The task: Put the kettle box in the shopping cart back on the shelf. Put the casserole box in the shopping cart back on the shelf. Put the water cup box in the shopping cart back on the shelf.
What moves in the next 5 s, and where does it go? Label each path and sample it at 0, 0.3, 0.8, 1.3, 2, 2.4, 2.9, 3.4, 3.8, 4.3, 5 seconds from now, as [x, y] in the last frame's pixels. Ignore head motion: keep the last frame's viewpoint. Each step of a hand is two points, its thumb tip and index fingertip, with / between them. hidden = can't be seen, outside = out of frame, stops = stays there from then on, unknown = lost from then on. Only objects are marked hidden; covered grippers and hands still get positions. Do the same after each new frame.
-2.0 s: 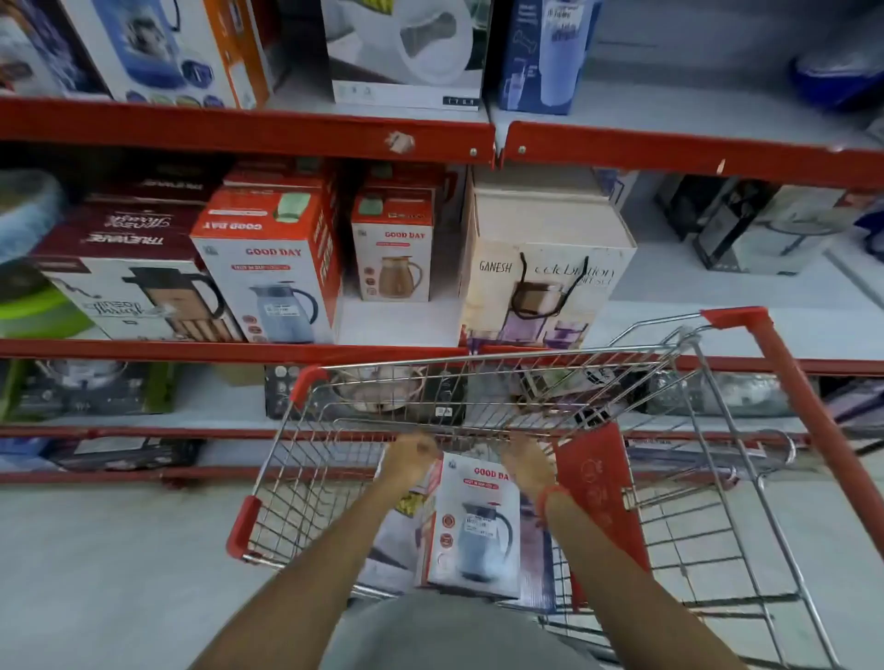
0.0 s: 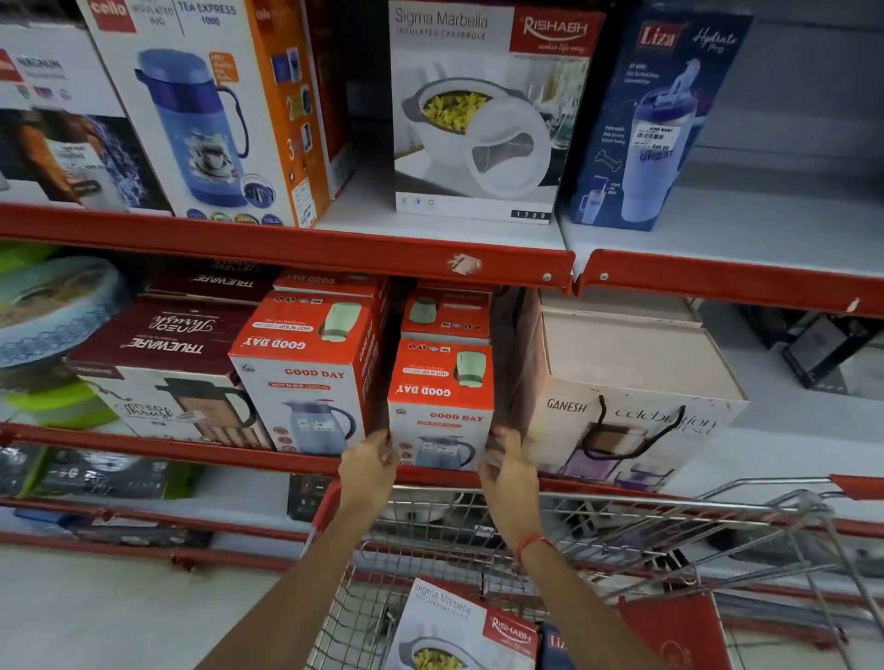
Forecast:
white Rishabh casserole box: [456, 638] [456, 638] outside outside outside [612, 126] [538, 33] [485, 108] stops
blue Liza box with pink cup picture: [555, 649] [555, 649] [555, 649] [555, 649] [555, 649] [555, 649] [555, 649] [555, 649] [555, 649] [555, 649] outside
left hand: [397, 451]/[392, 437] [382, 531]/[383, 526] outside/[391, 665] outside/[386, 663] [384, 523]/[365, 440] [396, 250]/[349, 139] [406, 147]/[356, 54] [392, 194]/[362, 123] [400, 262]/[392, 236] [498, 587]/[503, 580] outside
right hand: [479, 459]/[490, 432] [506, 572]/[506, 558] outside outside/[519, 669] [601, 514]/[632, 460] [679, 230]/[753, 137] [607, 132]/[666, 62] [550, 189]/[589, 128] [566, 303]/[582, 260] [591, 651]/[585, 645] outside

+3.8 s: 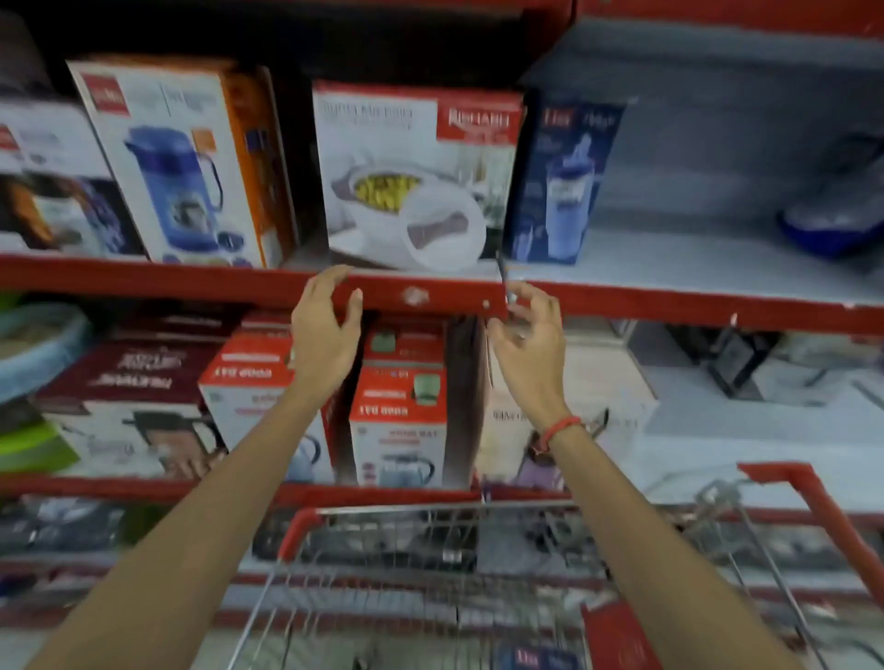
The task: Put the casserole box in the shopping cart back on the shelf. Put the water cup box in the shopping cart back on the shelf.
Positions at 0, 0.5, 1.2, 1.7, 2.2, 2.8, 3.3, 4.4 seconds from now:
blue Liza box with pink cup picture: [536, 658] [536, 658] outside [505, 641] [468, 617] [558, 392] [639, 160] [594, 190]
left hand: [355, 292]/[348, 271] [459, 594]/[465, 588] outside outside/[459, 650] [434, 637]/[420, 607] [505, 439]/[483, 376] [578, 222]/[560, 160] [336, 182]/[299, 177]
right hand: [495, 321]/[505, 286] [549, 650]/[543, 646] outside outside/[527, 660] [503, 631]/[504, 593] [591, 443]/[603, 397] [662, 214]/[674, 174] [486, 226]/[514, 206]

